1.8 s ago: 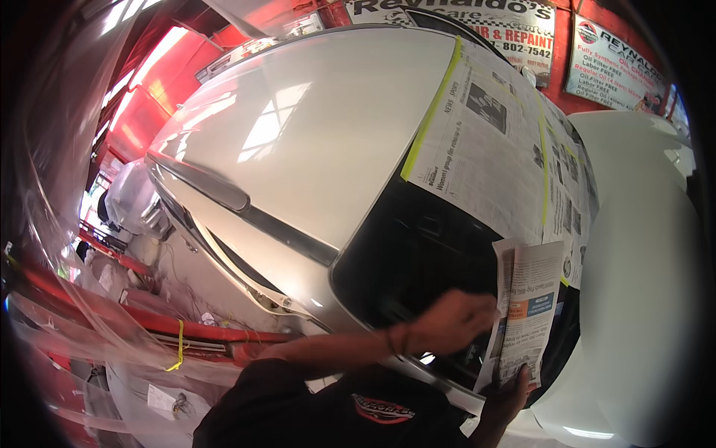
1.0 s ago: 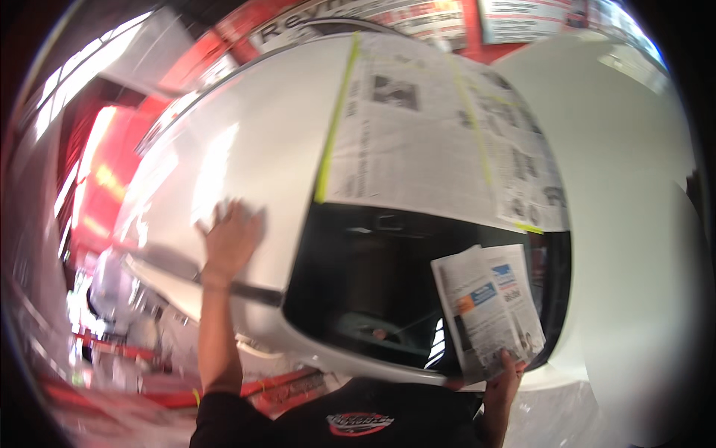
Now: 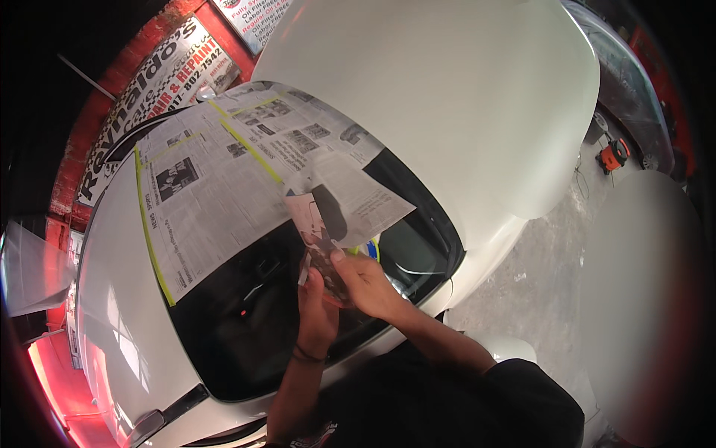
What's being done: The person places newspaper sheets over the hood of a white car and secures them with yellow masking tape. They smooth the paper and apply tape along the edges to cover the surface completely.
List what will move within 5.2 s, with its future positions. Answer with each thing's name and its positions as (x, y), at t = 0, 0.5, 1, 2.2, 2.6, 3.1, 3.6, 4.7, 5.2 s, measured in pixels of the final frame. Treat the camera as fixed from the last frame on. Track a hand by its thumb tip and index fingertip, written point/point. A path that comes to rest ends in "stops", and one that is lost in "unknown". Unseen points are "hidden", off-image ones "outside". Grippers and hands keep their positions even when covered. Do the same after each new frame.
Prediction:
yellow masking tape roll: (367, 252) (427, 227) (486, 200) hidden hidden (417, 185) (368, 176) (293, 286) (386, 169)
folded newspaper with colour front page: (341, 218) (373, 210) (207, 214) (392, 263) (465, 220) (380, 190) (157, 249) (113, 368) (113, 368)
Showbiz/Life newspaper sheet: hidden hidden (453, 210) (334, 182) (334, 182) (334, 182) (331, 174) (238, 283) (301, 247)
left hand: (305, 268)/(323, 242) (299, 243)/(326, 230) (159, 293)/(162, 272) (310, 326)/(335, 301) (350, 279)/(357, 265) (373, 279)/(311, 234) (131, 277)/(144, 272) (193, 295)/(200, 285) (300, 227)/(297, 217)
right hand: (336, 255)/(329, 279) (401, 243)/(395, 244) (455, 226)/(456, 194) (388, 233)/(372, 232) (502, 186)/(475, 181) (403, 216)/(399, 209) (342, 200)/(350, 185) (295, 316)/(276, 317) (346, 211)/(352, 165)

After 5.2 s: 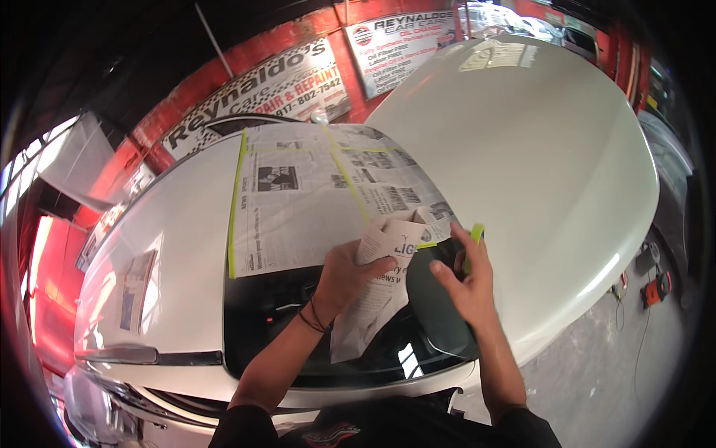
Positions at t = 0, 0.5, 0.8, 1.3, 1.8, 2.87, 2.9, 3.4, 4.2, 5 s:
yellow masking tape roll: (473, 246) (502, 270) (490, 306) (424, 333) hidden hidden hidden (520, 114) hidden hidden
Showbiz/Life newspaper sheet: (377, 280) (396, 226) (380, 233) (370, 253) (391, 307) (375, 195) (372, 189) (425, 179) (380, 229) (412, 277)
left hand: (393, 263)/(390, 255) (324, 171)/(326, 165) (280, 164)/(281, 154) (309, 273)/(311, 260) (316, 361)/(299, 339) (302, 144)/(307, 109) (294, 130)/(299, 96) (359, 92)/(325, 76) (252, 235)/(256, 220) (259, 248)/(260, 230)
right hand: (433, 266)/(450, 234) (465, 297)/(475, 294) (461, 324)/(465, 313) (463, 298)/(417, 305) (487, 258)/(479, 260) (485, 149)/(455, 153) (485, 147)/(450, 151) (498, 120)/(494, 128) (492, 176)/(481, 166) (582, 192)/(573, 196)

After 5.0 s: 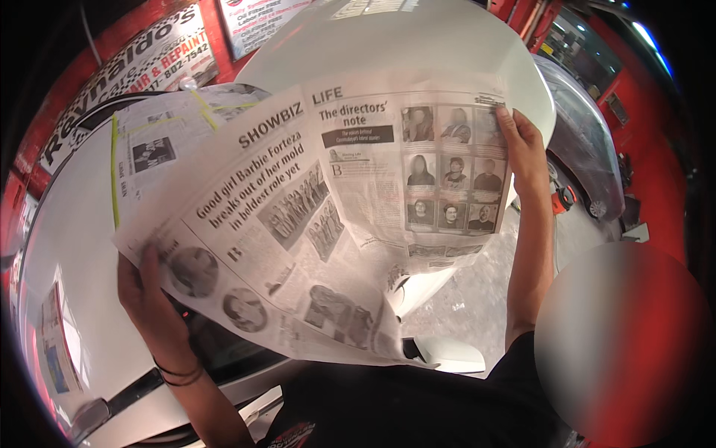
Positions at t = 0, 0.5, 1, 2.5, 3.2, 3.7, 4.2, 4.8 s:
yellow masking tape roll: hidden hidden (339, 380) (222, 317) (216, 347) (271, 335) (361, 289) (365, 284)
Showbiz/Life newspaper sheet: (336, 224) (258, 307) outside (180, 427) (194, 421) (199, 409) (252, 368) (257, 375)
right hand: (500, 107)/(488, 113) (426, 191)/(391, 184) (333, 406)/(306, 411) (253, 396)/(206, 366) (265, 410)/(209, 392) (299, 389)/(248, 372) (371, 342)/(332, 318) (375, 337)/(338, 312)

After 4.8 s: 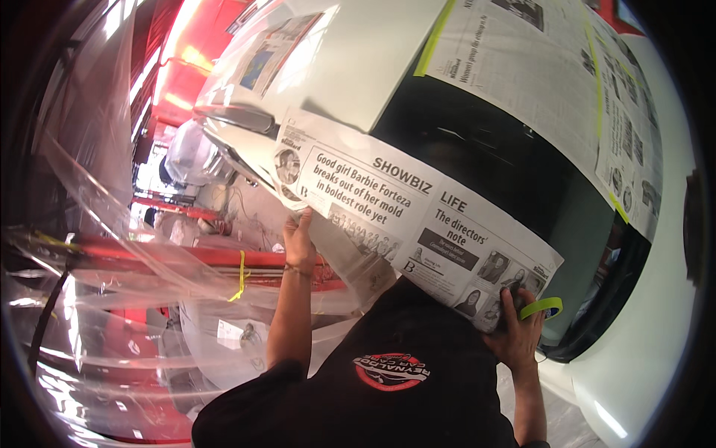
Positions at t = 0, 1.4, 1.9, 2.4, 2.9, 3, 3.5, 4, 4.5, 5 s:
yellow masking tape roll: (541, 309) (505, 248) (500, 226) (501, 211) (515, 212) (521, 216) (526, 226) (503, 214) (528, 210) (540, 213)
Showbiz/Life newspaper sheet: (408, 230) (401, 208) (409, 207) stops
left hand: (308, 211)/(305, 199) (358, 161)/(346, 131) (473, 215)/(495, 204) (462, 196)/(481, 180) (492, 202)/(508, 167) (495, 213)/(511, 171) (507, 252)/(521, 218) (487, 193)/(496, 180) (499, 222)/(506, 194) (503, 219)/(511, 202)
right hand: (486, 336)/(506, 293) (566, 280)/(548, 203) (540, 227)/(528, 168) (521, 240)/(517, 211) (513, 238)/(530, 199) (516, 241)/(550, 186) (494, 258)/(556, 180) (499, 260)/(505, 235) (499, 250)/(511, 227) (505, 252)/(519, 231)

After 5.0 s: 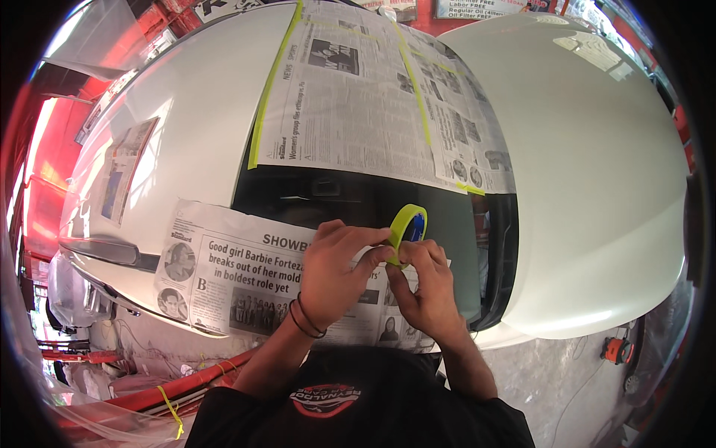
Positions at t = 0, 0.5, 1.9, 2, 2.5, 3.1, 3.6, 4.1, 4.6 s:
yellow masking tape roll: (408, 231) (389, 237) (510, 265) (507, 264) (518, 256) (503, 257) (489, 259) (476, 259) (493, 258)
left hand: (381, 251)/(381, 235) (364, 243)/(359, 243) (175, 189)/(170, 189) (174, 190)/(169, 190) (176, 190)/(163, 189) (265, 238)/(213, 192) (313, 253)/(264, 195) (321, 256)/(278, 204) (357, 270)/(325, 221)
right hand: (395, 273)/(398, 252) (388, 273)/(384, 255) (508, 266)/(517, 269) (506, 266)/(514, 268) (505, 259)/(514, 264) (490, 254)/(505, 268) (477, 257)/(492, 270) (466, 258)/(478, 268) (495, 250)/(501, 263)

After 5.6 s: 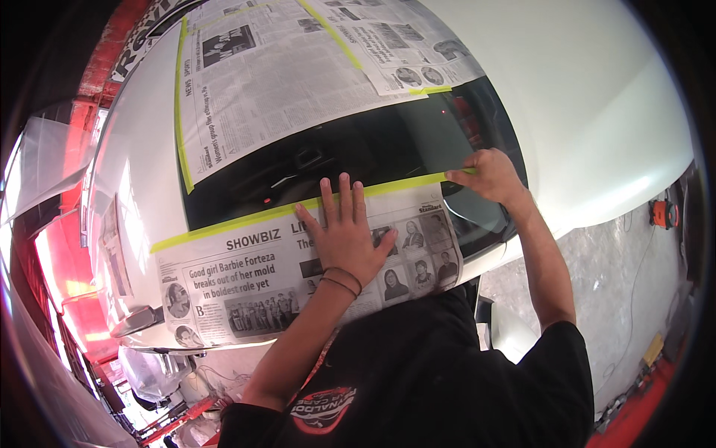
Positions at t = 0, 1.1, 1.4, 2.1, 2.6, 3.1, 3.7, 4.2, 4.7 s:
yellow masking tape roll: (467, 174) (505, 190) (502, 182) (485, 141) (451, 78) hidden (329, 138) (537, 95) hidden
Showbiz/Life newspaper sheet: (308, 269) (308, 269) (308, 269) (308, 269) (308, 269) (299, 254) (255, 309) (333, 269) (431, 138)
left hand: (389, 231)/(354, 185) (454, 215)/(442, 175) (500, 219)/(497, 203) (488, 170)/(494, 160) (147, 251)/(147, 246) (156, 242)/(156, 244) (73, 372)/(68, 357) (96, 415)/(80, 389) (193, 390)/(172, 378)
right hand: (451, 177)/(464, 176) (513, 172)/(508, 184) (497, 181)/(500, 176) (488, 159)/(486, 154) (466, 111)/(457, 81) unknown

